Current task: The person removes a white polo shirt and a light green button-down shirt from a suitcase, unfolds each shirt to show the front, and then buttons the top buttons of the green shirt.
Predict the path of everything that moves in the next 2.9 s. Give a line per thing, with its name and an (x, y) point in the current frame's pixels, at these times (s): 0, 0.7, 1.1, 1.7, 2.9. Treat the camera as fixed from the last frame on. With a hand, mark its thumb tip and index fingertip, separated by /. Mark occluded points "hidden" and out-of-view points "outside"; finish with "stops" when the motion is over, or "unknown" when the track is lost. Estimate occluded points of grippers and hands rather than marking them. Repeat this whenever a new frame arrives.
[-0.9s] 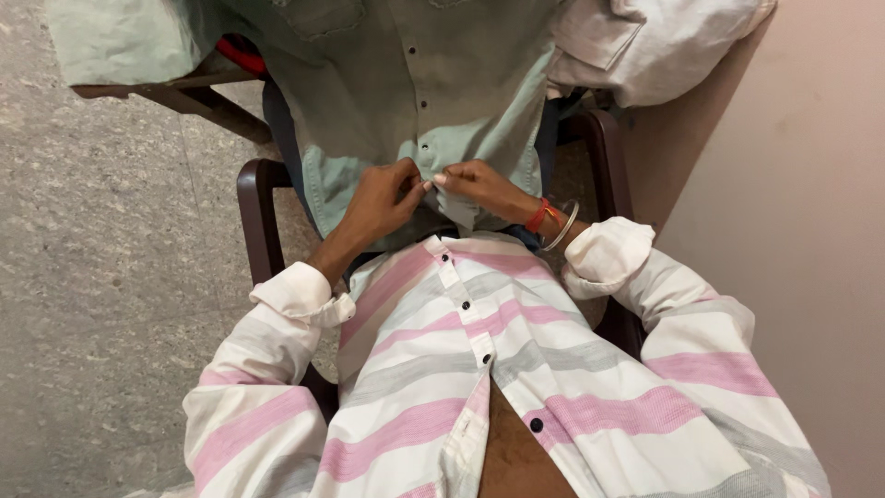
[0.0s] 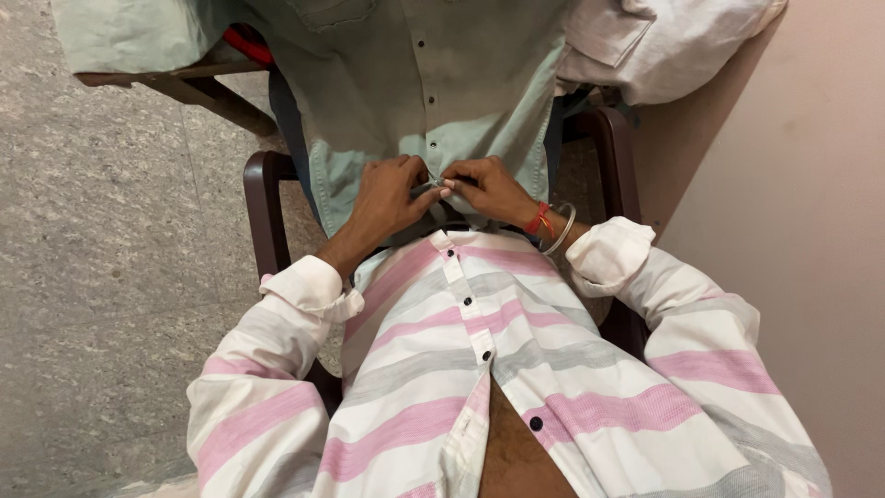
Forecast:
left hand: (446, 195)/(421, 182) (442, 195)/(424, 186) (442, 198)/(430, 195) (437, 213)/(427, 206) (433, 191)/(419, 190)
right hand: (449, 183)/(442, 179) (450, 183)/(443, 185) (455, 186)/(451, 191) (465, 169)/(455, 173) (427, 216)/(454, 187)

